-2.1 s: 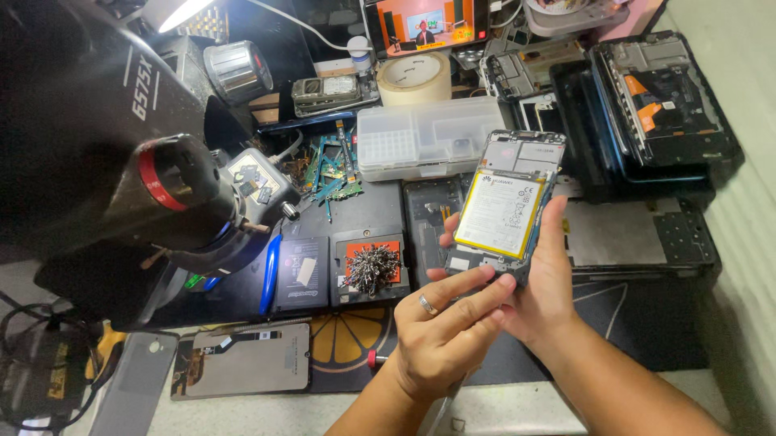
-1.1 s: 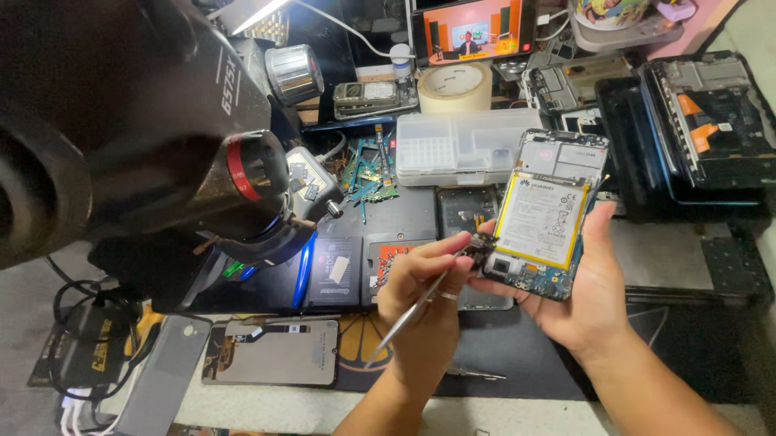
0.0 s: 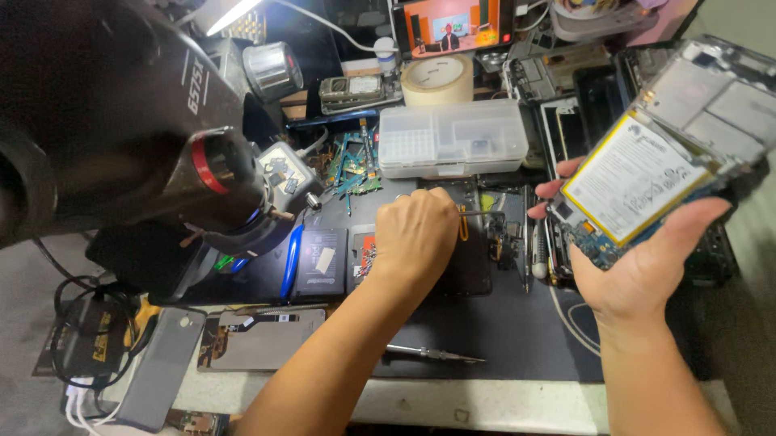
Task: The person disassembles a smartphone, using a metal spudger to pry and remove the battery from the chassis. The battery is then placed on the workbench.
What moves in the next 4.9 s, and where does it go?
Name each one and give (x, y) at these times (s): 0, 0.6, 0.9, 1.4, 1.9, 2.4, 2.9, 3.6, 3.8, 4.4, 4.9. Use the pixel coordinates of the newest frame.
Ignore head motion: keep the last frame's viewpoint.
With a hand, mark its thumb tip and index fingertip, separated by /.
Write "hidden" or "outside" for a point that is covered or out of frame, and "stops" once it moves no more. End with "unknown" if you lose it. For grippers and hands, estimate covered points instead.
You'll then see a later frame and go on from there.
phone chassis with yellow-edged battery: (655, 155) (690, 159) (648, 165) (523, 189) (525, 191) (528, 189) (527, 190) (531, 197) (534, 200) (542, 187) (526, 191)
metal spudger: (460, 234) (526, 189) (479, 169) (409, 299) (444, 318) (466, 330) (470, 332) (481, 375) (486, 385) (470, 324) (469, 316)
blue circuit board with flex strip: (597, 246) (621, 244) (613, 246) (534, 257) (535, 256) (534, 256) (532, 260) (534, 263) (537, 265) (538, 257) (530, 261)
left hand: (438, 206)/(433, 211) (515, 202)/(501, 205) (496, 176)/(484, 182) (458, 280)/(451, 261) (479, 282)/(480, 268) (487, 308)/(491, 283) (492, 304)/(499, 287) (508, 308)/(507, 296) (514, 308)/(514, 294) (498, 287)/(500, 278) (493, 283)/(498, 271)
right hand: (724, 214)/(599, 161) (762, 204)/(628, 154) (727, 169)/(596, 144) (583, 182)/(492, 185) (588, 184)/(500, 180) (590, 183)/(498, 183) (588, 186)/(494, 186) (591, 199)/(504, 190) (593, 200)/(504, 192) (604, 189)/(506, 181) (589, 190)/(494, 186)

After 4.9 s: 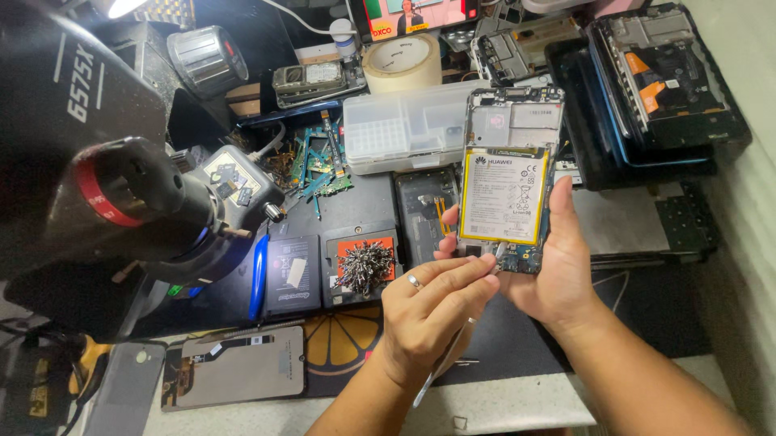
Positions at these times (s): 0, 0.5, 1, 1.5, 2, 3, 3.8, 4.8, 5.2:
phone chassis with yellow-edged battery: (509, 182) (534, 167) (545, 155) (548, 154) (555, 154) (540, 165) (537, 168) (534, 172) (530, 173)
metal spudger: (460, 329) (463, 331) (475, 343) (473, 337) (475, 337) (430, 316) (424, 297) (410, 295) (416, 302)
blue circuit board with flex strip: (519, 258) (534, 244) (541, 232) (534, 232) (532, 228) (535, 239) (530, 242) (522, 252) (516, 246)
left hand: (483, 289)/(488, 277) (487, 299)/(491, 283) (496, 316)/(507, 291) (495, 308)/(502, 284) (499, 307)/(503, 285) (476, 278)/(473, 263) (471, 271)/(467, 260) (451, 283)/(447, 273) (461, 274)/(457, 266)
right hand: (579, 176)/(473, 178) (607, 166)/(493, 165) (613, 156)/(506, 151) (611, 159)/(512, 147) (615, 161)/(520, 146) (610, 161)/(507, 149) (610, 166)/(500, 158) (605, 176)/(486, 178) (600, 178)/(490, 169)

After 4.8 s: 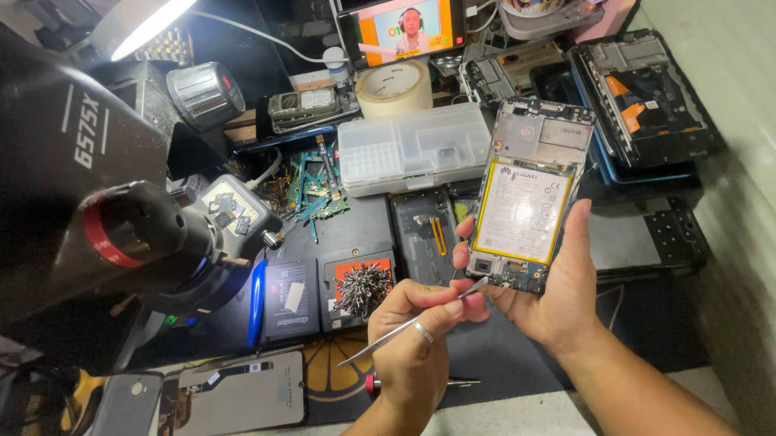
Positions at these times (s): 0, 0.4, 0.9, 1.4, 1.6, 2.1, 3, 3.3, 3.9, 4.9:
phone chassis with yellow-edged battery: (529, 197) (525, 198) (523, 197) (491, 215) (491, 217) (484, 222) (546, 188) (539, 193) (532, 198) (554, 197)
metal spudger: (412, 322) (419, 329) (452, 323) (460, 339) (464, 342) (462, 350) (370, 323) (374, 324) (377, 327) (358, 210)
blue circuit board with flex strip: (521, 276) (515, 270) (510, 267) (502, 289) (501, 291) (499, 298) (414, 261) (415, 261) (417, 262) (337, 163)
left hand: (453, 309)/(449, 298) (462, 300)/(458, 292) (483, 300)/(476, 291) (486, 309)/(481, 302) (489, 313)/(484, 306) (479, 319)/(483, 311) (404, 275)/(387, 274) (408, 275)/(392, 276) (409, 278)/(390, 281) (349, 180)/(352, 188)
right hand: (597, 201)/(483, 204) (592, 202)/(486, 195) (584, 200)/(488, 188) (554, 213)/(464, 216) (552, 212)/(462, 214) (547, 218)/(459, 218) (545, 210)/(504, 183) (536, 211)/(499, 186) (538, 216)/(493, 191) (614, 184)/(521, 175)

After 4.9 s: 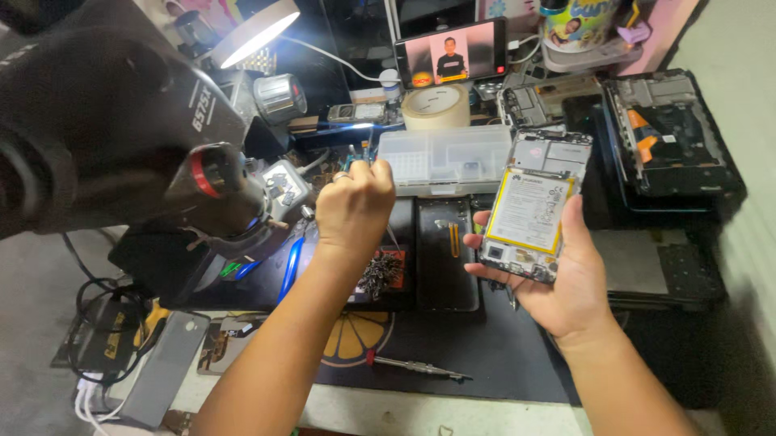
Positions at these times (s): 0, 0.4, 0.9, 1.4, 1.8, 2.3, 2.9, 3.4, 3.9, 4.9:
phone chassis with yellow-edged battery: (535, 205) (546, 206) (542, 208) (531, 200) (524, 197) (514, 200) (499, 204) (497, 210) (490, 219) (496, 207)
metal spudger: (373, 200) (384, 199) (379, 207) (362, 298) (396, 302) (416, 314) (442, 318) (427, 307) (406, 285) (414, 307)
left hand: (370, 174)/(371, 180) (368, 187)/(374, 174) (371, 183)/(371, 187) (409, 247)/(406, 243) (436, 274)/(445, 249) (464, 295)/(453, 273) (470, 301)/(473, 277) (451, 287)/(458, 271) (436, 260)/(431, 234) (454, 285)/(444, 274)
right hand: (583, 197)/(512, 185) (612, 199)/(522, 186) (605, 198)/(515, 189) (589, 196)/(502, 185) (574, 195)/(500, 189) (562, 194)/(490, 191) (547, 198)/(476, 199) (550, 201)/(469, 210) (538, 209)/(477, 213) (547, 198)/(474, 205)

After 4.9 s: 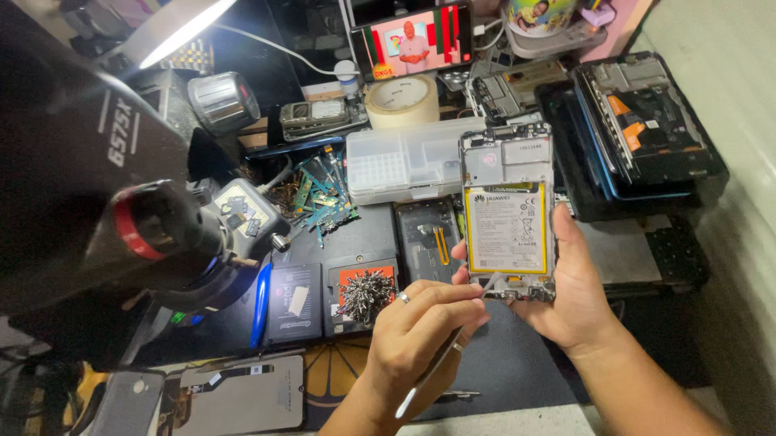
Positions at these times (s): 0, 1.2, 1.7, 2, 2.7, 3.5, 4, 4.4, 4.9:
phone chassis with yellow-edged battery: (509, 214) (485, 236) (521, 220) (531, 224) (493, 238) (479, 253) (482, 256) (472, 269) (479, 284)
metal spudger: (444, 348) (433, 340) (464, 380) (440, 367) (383, 335) (375, 331) (346, 302) (336, 287) (355, 266)
left hand: (485, 314)/(477, 306) (471, 312)/(466, 310) (485, 328)/(485, 313) (498, 333)/(487, 334) (436, 299)/(417, 282) (421, 289)/(402, 272) (402, 276)/(403, 263) (387, 272)/(396, 270) (400, 266)/(402, 276)
right hand: (569, 202)/(482, 213) (547, 239)/(467, 245) (584, 221)/(489, 220) (597, 222)/(497, 214) (553, 218)/(466, 238) (540, 246)/(460, 257) (536, 237)/(460, 255) (530, 253)/(458, 275) (527, 262)/(470, 296)

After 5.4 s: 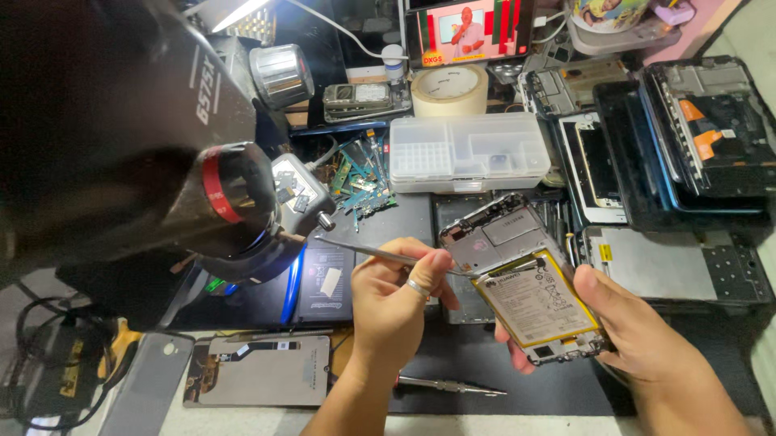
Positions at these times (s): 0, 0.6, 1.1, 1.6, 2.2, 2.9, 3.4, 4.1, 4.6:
phone chassis with yellow-edged battery: (525, 282) (534, 279) (569, 276) (651, 222) (652, 253) (678, 262) (687, 250) (656, 249) (659, 253)
metal spudger: (390, 256) (397, 263) (421, 259) (525, 290) (564, 329) (576, 347) (578, 338) (575, 333) (595, 346)
left hand: (441, 255)/(443, 267) (440, 259)/(458, 269) (414, 251)/(410, 247) (517, 306)/(513, 300) (561, 345)/(572, 320) (581, 351)/(588, 336) (573, 352)/(582, 337) (559, 348)/(577, 334) (582, 361)/(591, 345)
right hand: (587, 269)/(507, 296) (602, 263)/(512, 291) (628, 245)/(577, 233) (761, 244)/(663, 171) (770, 227)/(634, 157) outside/(689, 172) outside/(693, 150) (706, 241)/(631, 156) (766, 234)/(649, 160)

